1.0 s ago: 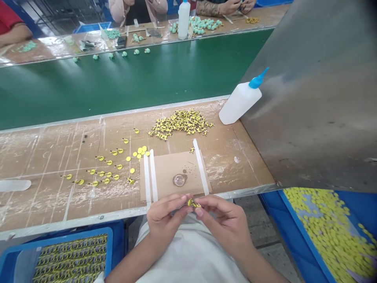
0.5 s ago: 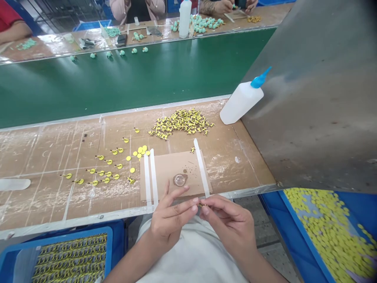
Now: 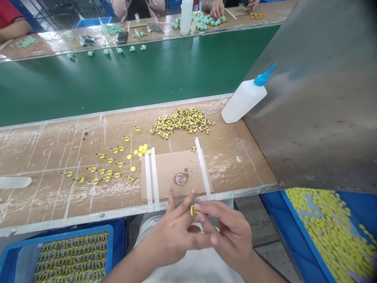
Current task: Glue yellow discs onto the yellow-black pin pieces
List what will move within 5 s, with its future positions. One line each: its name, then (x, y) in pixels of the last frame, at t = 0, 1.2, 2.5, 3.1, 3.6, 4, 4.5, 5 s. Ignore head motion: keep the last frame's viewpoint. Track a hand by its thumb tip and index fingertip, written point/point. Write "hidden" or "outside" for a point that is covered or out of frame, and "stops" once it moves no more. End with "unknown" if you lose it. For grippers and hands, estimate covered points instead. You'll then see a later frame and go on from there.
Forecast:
yellow-black pin piece with yellow disc: (193, 211) (197, 208) (193, 206) (191, 215) (184, 216) (183, 217) (184, 220) (180, 211)
left hand: (185, 222)/(218, 235) (194, 217)/(151, 178) (191, 213)/(156, 174) (190, 222)/(152, 180) (185, 222)/(149, 182) (183, 222)/(144, 180) (184, 224)/(148, 180) (186, 224)/(145, 189)
right hand: (204, 215)/(199, 208) (202, 209)/(200, 201) (199, 208)/(195, 204) (191, 211)/(190, 202) (184, 211)/(183, 203) (182, 212)/(182, 204) (181, 214)/(181, 209) (182, 206)/(186, 201)

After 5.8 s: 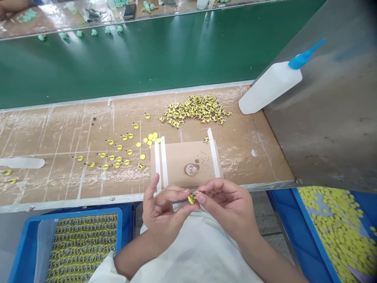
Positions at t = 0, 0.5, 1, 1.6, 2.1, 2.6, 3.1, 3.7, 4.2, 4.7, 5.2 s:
yellow-black pin piece with yellow disc: (192, 198) (190, 200) (180, 195) (188, 190) (194, 186) (193, 180) (192, 179) (195, 178) stops
left hand: (198, 207)/(158, 176) (191, 207)/(163, 175) (180, 199)/(157, 172) (188, 196)/(169, 173) (192, 191)/(178, 171) (191, 186)/(180, 170) (191, 184)/(181, 174) (193, 183)/(185, 176) stops
right hand: (197, 195)/(201, 193) (194, 199)/(195, 197) (183, 196)/(182, 196) (190, 193)/(190, 189) (195, 186)/(195, 185) (195, 182)/(194, 180) (194, 180)/(194, 178) (196, 177)/(196, 177) stops

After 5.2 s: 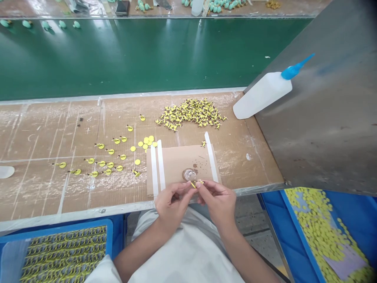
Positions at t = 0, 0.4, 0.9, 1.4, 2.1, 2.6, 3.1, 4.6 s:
yellow-black pin piece with yellow disc: (195, 184) (194, 193) (194, 202) (194, 207) (194, 209) (193, 209) (192, 208) (188, 221)
left hand: (192, 191)/(186, 185) (192, 198)/(177, 186) (195, 211)/(171, 184) (195, 212)/(173, 179) (195, 215)/(170, 185) (195, 216)/(170, 186) (192, 213)/(171, 184) (188, 223)/(158, 193)
right hand: (197, 183)/(196, 182) (198, 197)/(198, 192) (200, 207)/(199, 203) (202, 211)/(198, 210) (202, 211)/(197, 212) (201, 211)/(197, 213) (200, 210)/(194, 213) (188, 214)/(187, 204)

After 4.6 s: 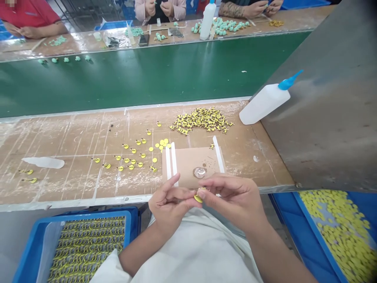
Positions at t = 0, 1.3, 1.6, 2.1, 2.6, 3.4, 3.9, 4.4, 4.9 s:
yellow-black pin piece with yellow disc: (199, 197) (198, 202) (194, 204) (176, 206) (167, 209) (162, 209) (159, 211) (155, 217) (155, 221)
left hand: (199, 201)/(177, 174) (201, 213)/(164, 179) (197, 213)/(157, 181) (183, 216)/(145, 186) (173, 217)/(140, 192) (166, 217)/(134, 191) (164, 217)/(125, 196) (161, 220)/(113, 206) (162, 221)/(115, 200)
right hand: (199, 193)/(198, 185) (197, 201)/(192, 192) (192, 201)/(189, 183) (174, 203)/(176, 185) (165, 206)/(168, 188) (158, 214)/(169, 192) (160, 216)/(167, 190) (156, 226)/(164, 193) (157, 231)/(165, 197)

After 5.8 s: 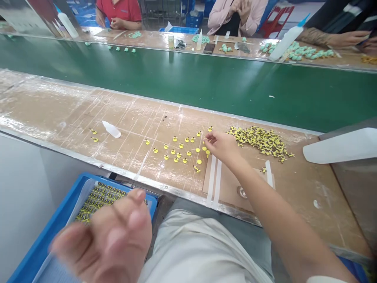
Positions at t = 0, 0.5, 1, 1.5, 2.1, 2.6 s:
yellow-black pin piece with yellow disc: (156, 149) (156, 149) (156, 149) (156, 149) (155, 153) (155, 160)
right hand: (206, 141)/(206, 140) (204, 137)/(204, 137) (205, 152)/(204, 151) (184, 162)/(185, 160) (183, 160)/(183, 156) (183, 160)/(183, 156)

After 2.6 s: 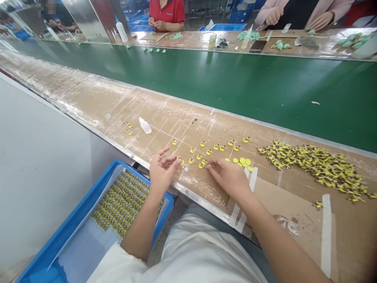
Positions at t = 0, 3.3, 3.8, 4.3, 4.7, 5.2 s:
yellow-black pin piece with yellow disc: (181, 162) (107, 242) (106, 238) hidden hidden hidden
yellow-black pin piece with yellow disc: (209, 166) hidden hidden (194, 191) (180, 200) (172, 210)
left hand: (182, 160)/(170, 148) (107, 240)/(103, 238) (105, 234)/(101, 232) (104, 229)/(97, 228) (169, 217)/(155, 204) (171, 216)/(159, 201)

